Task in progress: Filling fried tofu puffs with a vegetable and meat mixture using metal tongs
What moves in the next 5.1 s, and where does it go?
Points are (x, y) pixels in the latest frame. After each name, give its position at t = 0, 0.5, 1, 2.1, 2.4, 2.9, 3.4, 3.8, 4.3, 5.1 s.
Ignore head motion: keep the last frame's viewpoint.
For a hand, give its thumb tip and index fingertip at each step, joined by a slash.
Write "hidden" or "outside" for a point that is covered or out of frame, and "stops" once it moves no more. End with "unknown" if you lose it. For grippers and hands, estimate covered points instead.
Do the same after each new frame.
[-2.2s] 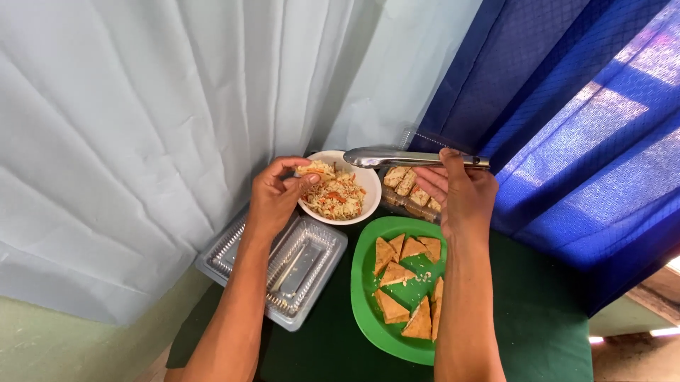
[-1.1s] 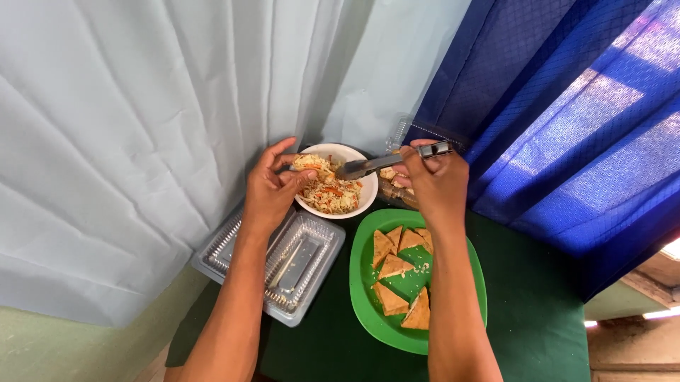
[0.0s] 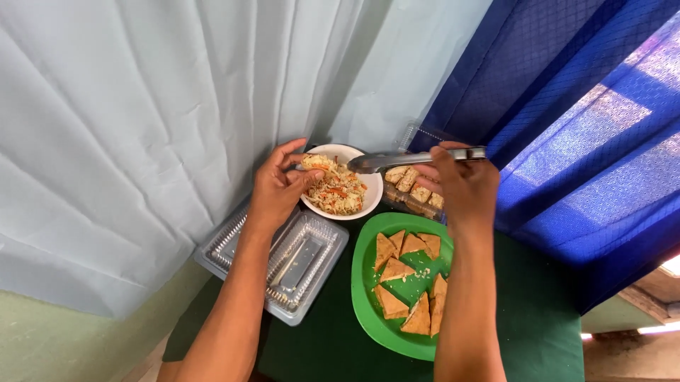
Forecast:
metal tongs: (414, 158) (400, 156) (386, 155) (414, 142) (406, 149) (415, 147) (394, 165) (409, 163) (407, 161) (388, 154)
left hand: (322, 176)/(303, 142) (326, 183)/(312, 148) (324, 181)/(313, 152) (327, 180)/(313, 150) (326, 182)/(315, 152) (325, 176)/(313, 149) (330, 178)/(319, 153) (329, 179)/(320, 154) (327, 183)/(319, 159) (327, 183)/(316, 157)
right hand: (433, 149)/(438, 146) (430, 145)/(430, 141) (418, 144)/(414, 157) (454, 136)/(448, 140) (440, 139)/(439, 139) (443, 142)/(444, 139) (403, 161)/(414, 151) (418, 157)/(424, 148) (425, 155)/(430, 142) (420, 145)/(418, 143)

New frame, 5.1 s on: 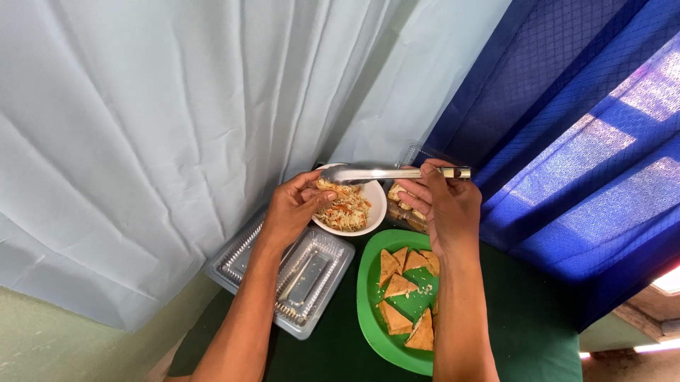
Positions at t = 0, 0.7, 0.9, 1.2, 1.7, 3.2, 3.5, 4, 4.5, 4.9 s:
metal tongs: (395, 173) (382, 181) (380, 181) (381, 182) (398, 177) (376, 183) (393, 176) (397, 181) (379, 179) (395, 175)
right hand: (426, 166)/(423, 163) (409, 170)/(403, 182) (405, 172)/(399, 182) (405, 171)/(400, 182) (429, 170)/(421, 181) (402, 171)/(398, 183) (424, 169)/(418, 178) (425, 172)/(421, 184) (407, 168)/(403, 180) (428, 166)/(421, 177)

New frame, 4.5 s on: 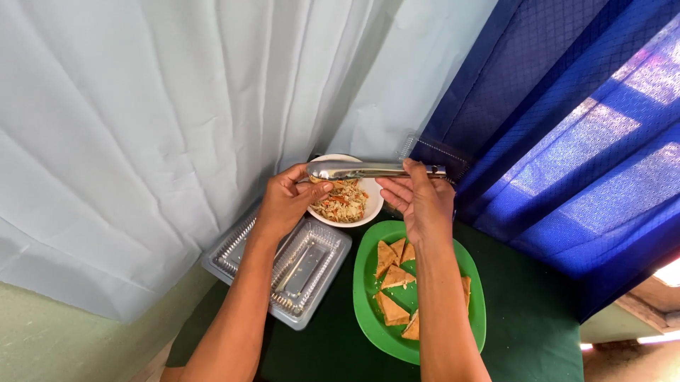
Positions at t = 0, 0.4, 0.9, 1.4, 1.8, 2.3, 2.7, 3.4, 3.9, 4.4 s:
metal tongs: (376, 170) (392, 166) (397, 172) (391, 168) (383, 172) (421, 165) (377, 179) (368, 182) (377, 180) (387, 173)
left hand: (332, 188)/(324, 168) (330, 188)/(320, 163) (326, 186)/(319, 163) (330, 192)/(321, 165) (329, 194)/(321, 171) (327, 182)/(316, 160) (322, 176)/(311, 158) (321, 176)/(312, 159) (321, 176)/(311, 159) (327, 183)/(314, 157)
right hand: (404, 159)/(400, 171) (426, 156)/(419, 167) (426, 164)/(419, 175) (422, 159)/(415, 174) (412, 160)/(408, 174) (448, 154)/(445, 164) (381, 172)/(390, 167) (371, 178)/(382, 171) (390, 172)/(397, 169) (396, 170)/(406, 164)

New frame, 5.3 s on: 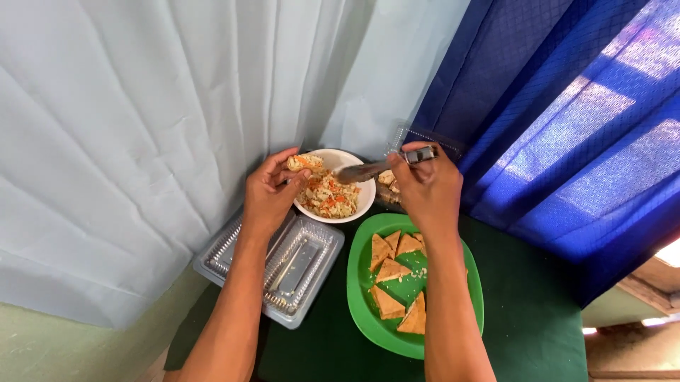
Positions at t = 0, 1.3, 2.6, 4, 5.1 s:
metal tongs: (385, 166) (361, 170) (353, 165) (362, 186) (364, 167)
right hand: (394, 161)/(402, 154) (368, 166)/(373, 161) (363, 171)/(368, 157) (368, 171)/(379, 176) (367, 163)/(375, 156)

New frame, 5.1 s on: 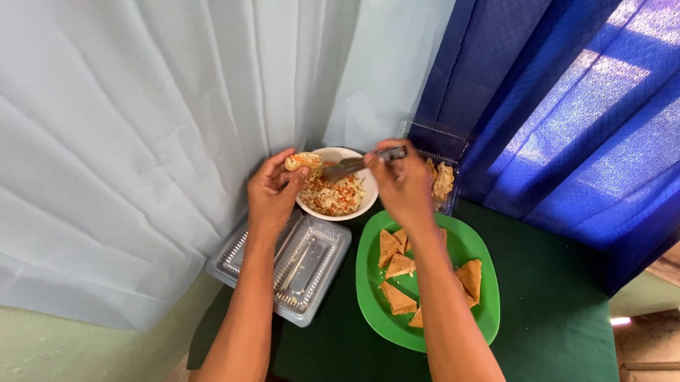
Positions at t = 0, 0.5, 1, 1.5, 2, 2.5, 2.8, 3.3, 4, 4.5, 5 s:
metal tongs: (362, 162) (330, 183) (351, 168) (391, 154) (377, 164) (382, 162) (387, 157) (408, 146) (372, 164) (382, 163) (394, 159)
right hand: (365, 158)/(373, 150) (333, 181)/(332, 168) (358, 167)/(365, 158) (399, 150)/(404, 141) (385, 159)/(391, 151) (387, 155)/(394, 146) (399, 148)/(402, 142) (426, 135)/(432, 131) (376, 153)/(387, 147) (389, 153)/(395, 149) (405, 146)/(412, 142)

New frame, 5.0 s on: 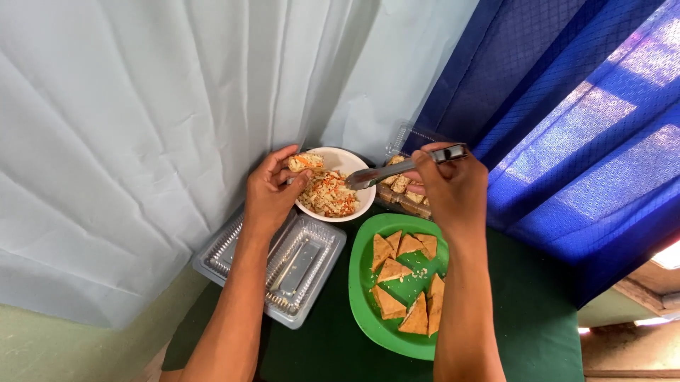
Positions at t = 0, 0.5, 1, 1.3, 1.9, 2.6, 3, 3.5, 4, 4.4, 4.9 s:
metal tongs: (404, 167) (388, 155) (401, 150) (385, 159) (380, 163) (370, 167) (369, 168) (396, 166) (380, 166) (408, 160) (369, 192)
stuffed fried tofu puff: (305, 163) (315, 171) (315, 171) (318, 174) (315, 176) (313, 177) (315, 180) (313, 175) (315, 178) (309, 172) (307, 172)
left hand: (308, 176)/(294, 148) (316, 186)/(302, 152) (320, 185)/(306, 153) (324, 189)/(312, 159) (321, 183)/(313, 162) (324, 184)/(317, 164) (326, 184)/(318, 163) (320, 182)/(312, 160) (325, 192)/(313, 163) (321, 184)/(307, 156) (321, 182)/(306, 155)
right hand: (416, 154)/(421, 151) (414, 144)/(417, 139) (435, 143)/(436, 138) (418, 146)/(414, 154) (411, 148)/(407, 159) (399, 153)/(393, 170) (395, 154)/(394, 170) (423, 151)/(422, 165) (409, 152)/(406, 164) (435, 145)/(434, 150) (381, 210)/(384, 193)

